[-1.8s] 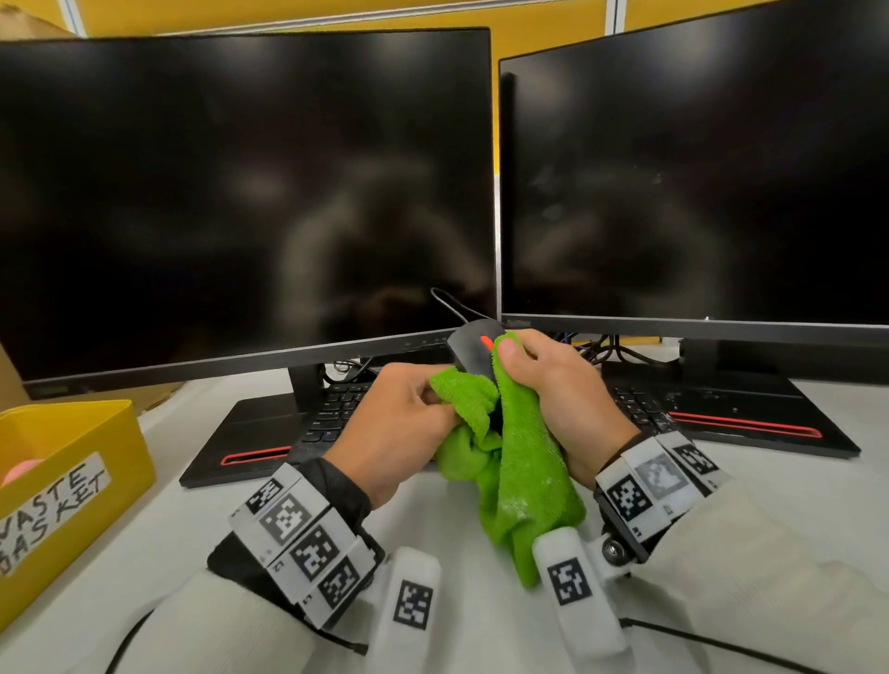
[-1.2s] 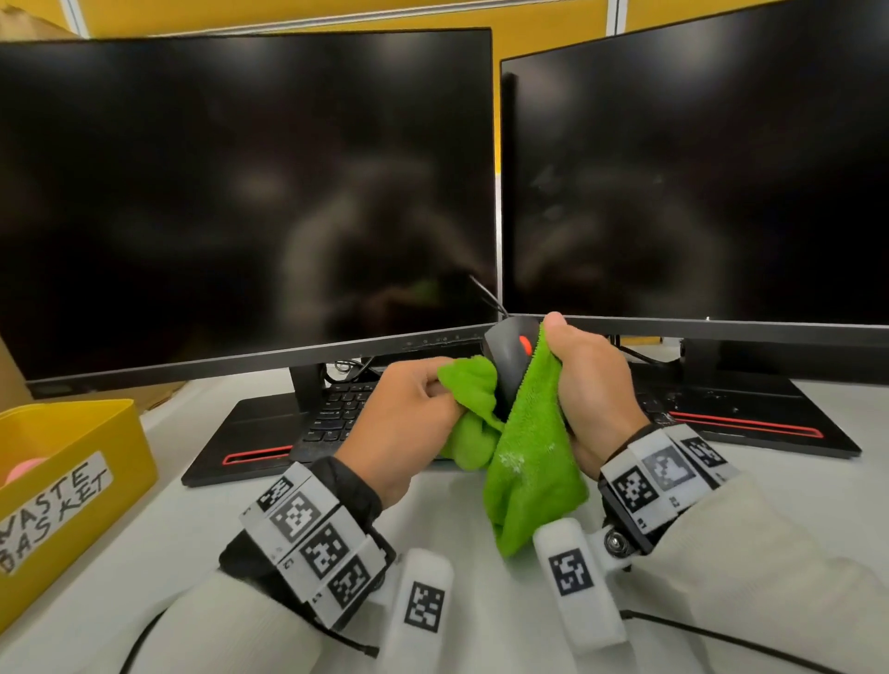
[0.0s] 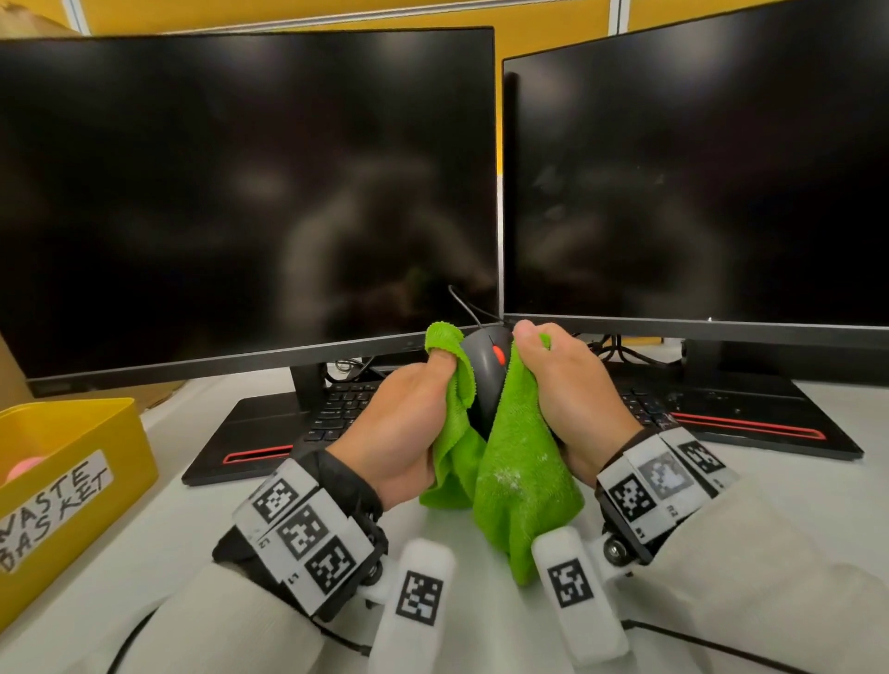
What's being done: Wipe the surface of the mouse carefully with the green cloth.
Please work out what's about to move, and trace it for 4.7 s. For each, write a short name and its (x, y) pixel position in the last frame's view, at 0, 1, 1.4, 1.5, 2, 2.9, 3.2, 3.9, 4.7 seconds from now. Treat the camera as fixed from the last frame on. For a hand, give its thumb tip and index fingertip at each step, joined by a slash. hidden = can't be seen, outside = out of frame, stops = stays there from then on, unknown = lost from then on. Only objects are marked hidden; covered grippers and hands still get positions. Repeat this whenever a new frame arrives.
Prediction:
black wired mouse with red wheel: (488, 375) (492, 354) (474, 372) (475, 372) (484, 382) (485, 422) (498, 406) (511, 370) (527, 328)
green cloth: (507, 452) (493, 443) (489, 439) (498, 436) (503, 435) (483, 454) (489, 448) (544, 390) (524, 384)
left hand: (455, 343)/(485, 374) (481, 350)/(514, 343) (433, 350)/(451, 326) (425, 343)/(445, 325) (438, 340)/(455, 333) (444, 346)/(459, 343) (439, 349)/(471, 341) (542, 398)/(519, 312) (504, 376)/(500, 346)
right hand: (518, 319)/(507, 349) (517, 320)/(512, 322) (545, 313)/(525, 299) (561, 305)/(544, 291) (561, 304)/(526, 289) (480, 388)/(459, 325) (498, 348)/(470, 345) (548, 308)/(546, 319) (542, 326)/(519, 322)

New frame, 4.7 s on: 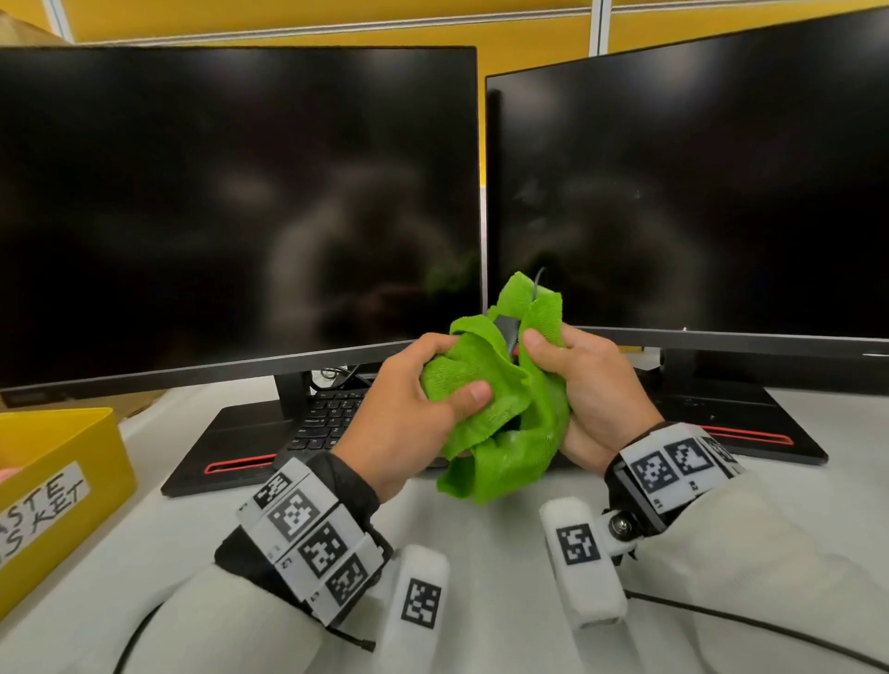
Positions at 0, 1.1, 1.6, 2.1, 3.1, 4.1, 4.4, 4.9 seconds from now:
black wired mouse with red wheel: (508, 338) (515, 344) (515, 343) (513, 341) (503, 348) (492, 393) (489, 406) (506, 376)
green cloth: (506, 393) (509, 400) (505, 401) (504, 392) (500, 392) (498, 404) (508, 406) (520, 405)
left hand: (486, 385)/(482, 356) (497, 412)/(490, 371) (496, 405)/(491, 369) (485, 387)/(486, 358) (475, 380)/(476, 353) (481, 397)/(482, 391) (486, 351)/(476, 358) (486, 382)/(498, 352)
right hand: (523, 337)/(502, 332) (525, 327)/(510, 328) (526, 326)/(509, 333) (521, 335)/(509, 325) (552, 306)/(489, 318) (504, 358)/(500, 339) (514, 348)/(492, 333) (538, 336)/(516, 330)

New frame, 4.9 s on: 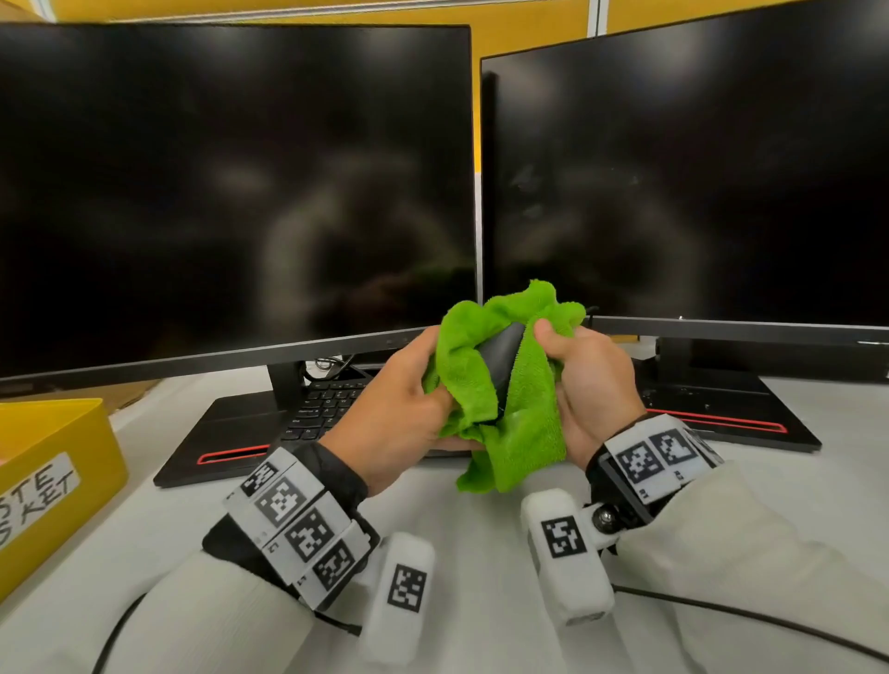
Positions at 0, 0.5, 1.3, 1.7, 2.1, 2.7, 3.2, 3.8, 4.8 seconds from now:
black wired mouse with red wheel: (500, 364) (507, 350) (494, 347) (505, 343) (501, 340) (514, 323) (476, 323) (418, 362) (410, 366)
green cloth: (514, 393) (510, 382) (505, 385) (502, 386) (503, 390) (512, 410) (490, 424) (478, 452) (472, 444)
left hand: (480, 370)/(492, 340) (474, 353)/(471, 325) (454, 355)/(468, 323) (499, 420)/(470, 342) (486, 400)/(497, 405) (500, 392)/(463, 368) (424, 326)/(439, 310) (358, 288)/(441, 315) (349, 306)/(429, 341)
right hand: (532, 324)/(510, 318) (540, 306)/(517, 311) (510, 325)/(491, 306) (521, 310)/(500, 313) (504, 329)/(493, 298) (530, 303)/(506, 299) (479, 370)/(477, 331) (443, 403)/(436, 383) (455, 396)/(425, 380)

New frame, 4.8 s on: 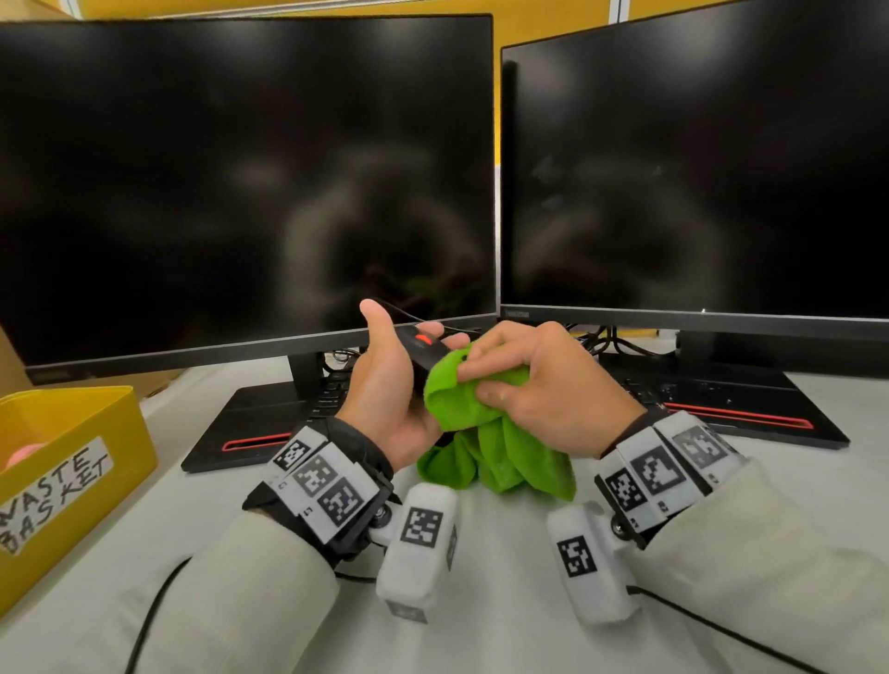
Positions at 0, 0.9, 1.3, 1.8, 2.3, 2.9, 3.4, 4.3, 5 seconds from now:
black wired mouse with red wheel: (429, 357) (476, 394) (498, 369) (467, 359) (504, 381) (441, 396) (330, 359) (444, 323) (467, 325)
green cloth: (490, 435) (542, 419) (540, 424) (529, 388) (545, 403) (570, 393) (601, 387) (534, 380) (541, 372)
left hand: (369, 298)/(448, 332) (425, 298)/(509, 340) (530, 360)/(507, 347) (515, 386)/(480, 344) (540, 413)/(524, 374) (449, 459)/(460, 382) (365, 421)/(363, 337) (416, 281)/(472, 311) (422, 290)/(494, 323)
right hand: (474, 388)/(444, 372) (510, 321)/(496, 315) (519, 320)/(520, 315) (572, 308)/(529, 312) (538, 321)/(522, 317) (608, 321)/(606, 316) (647, 317)/(658, 312) (567, 329)/(532, 298) (554, 319)/(524, 295)

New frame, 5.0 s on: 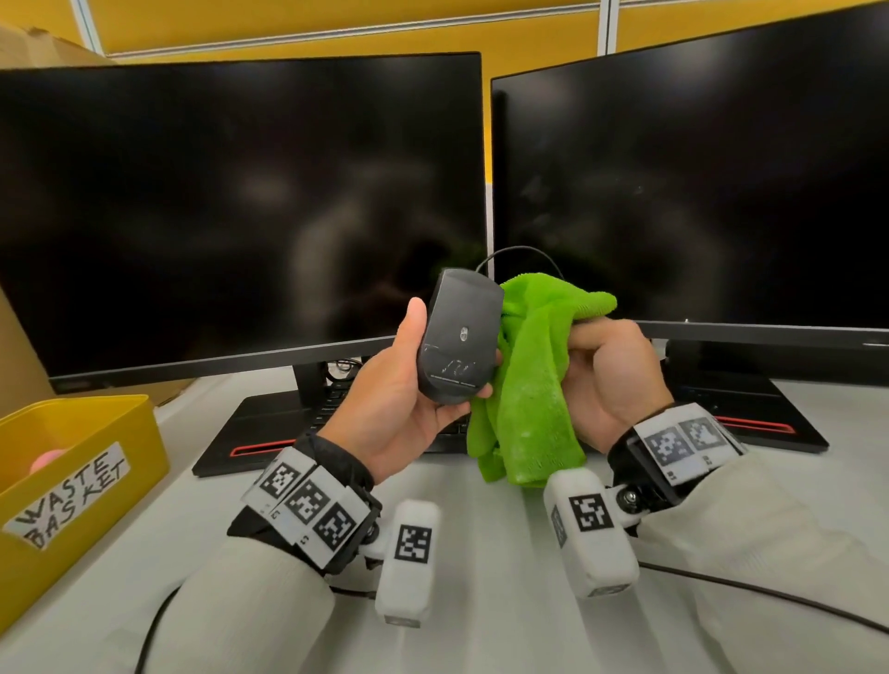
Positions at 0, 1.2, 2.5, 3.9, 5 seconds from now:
black wired mouse with red wheel: (460, 336) (452, 333) (467, 350) (447, 332) (448, 322)
green cloth: (529, 379) (538, 390) (492, 444) (474, 442) (474, 444)
left hand: (418, 304)/(486, 333) (413, 301)/(464, 319) (459, 319)/(490, 332) (433, 295)/(435, 303) (428, 317)/(423, 288)
right hand: (541, 330)/(514, 307) (528, 321)/(541, 307) (486, 361)/(486, 357) (456, 372)/(443, 351) (462, 370)/(446, 342)

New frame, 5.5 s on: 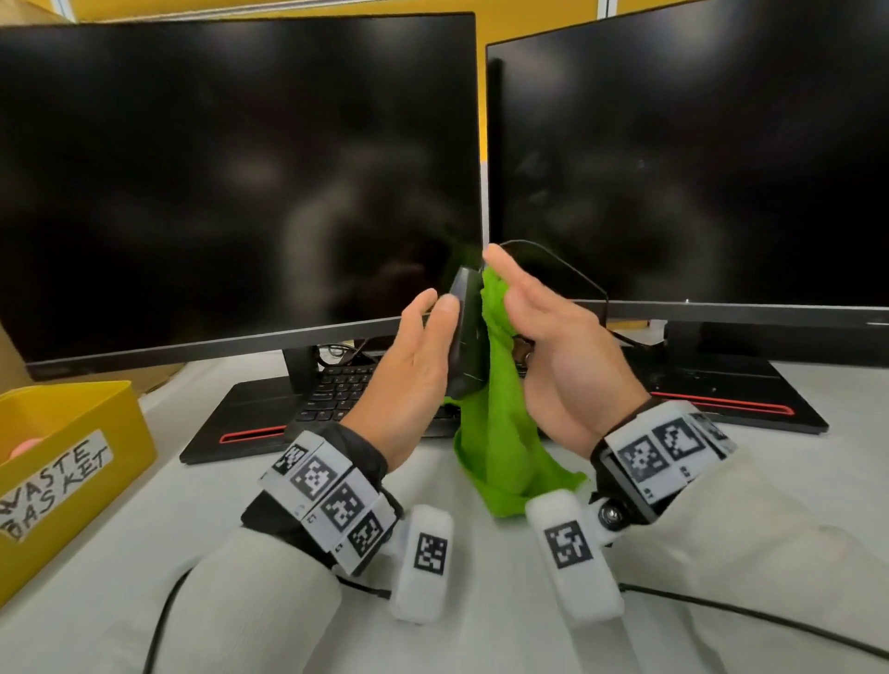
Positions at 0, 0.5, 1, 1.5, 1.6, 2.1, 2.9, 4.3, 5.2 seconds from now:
black wired mouse with red wheel: (465, 333) (474, 346) (471, 346) (486, 364) (488, 364) (450, 323) (430, 307) (492, 325) (487, 317)
green cloth: (501, 411) (522, 398) (512, 392) (513, 402) (514, 398) (503, 381) (483, 402) (485, 412) (473, 397)
left hand: (451, 287)/(453, 298) (448, 317)/(489, 327) (459, 300)/(469, 317) (482, 334)/(472, 307) (488, 327)/(477, 308) (417, 296)/(460, 310) (449, 289)/(394, 285) (503, 374)/(458, 327) (502, 388)/(487, 331)
right hand: (512, 292)/(487, 256) (525, 317)/(547, 282) (507, 303)/(518, 284) (517, 311)/(540, 319) (524, 309)/(550, 317) (550, 299)/(509, 286) (513, 353)/(493, 326) (493, 333)/(509, 310) (501, 354)/(500, 282)

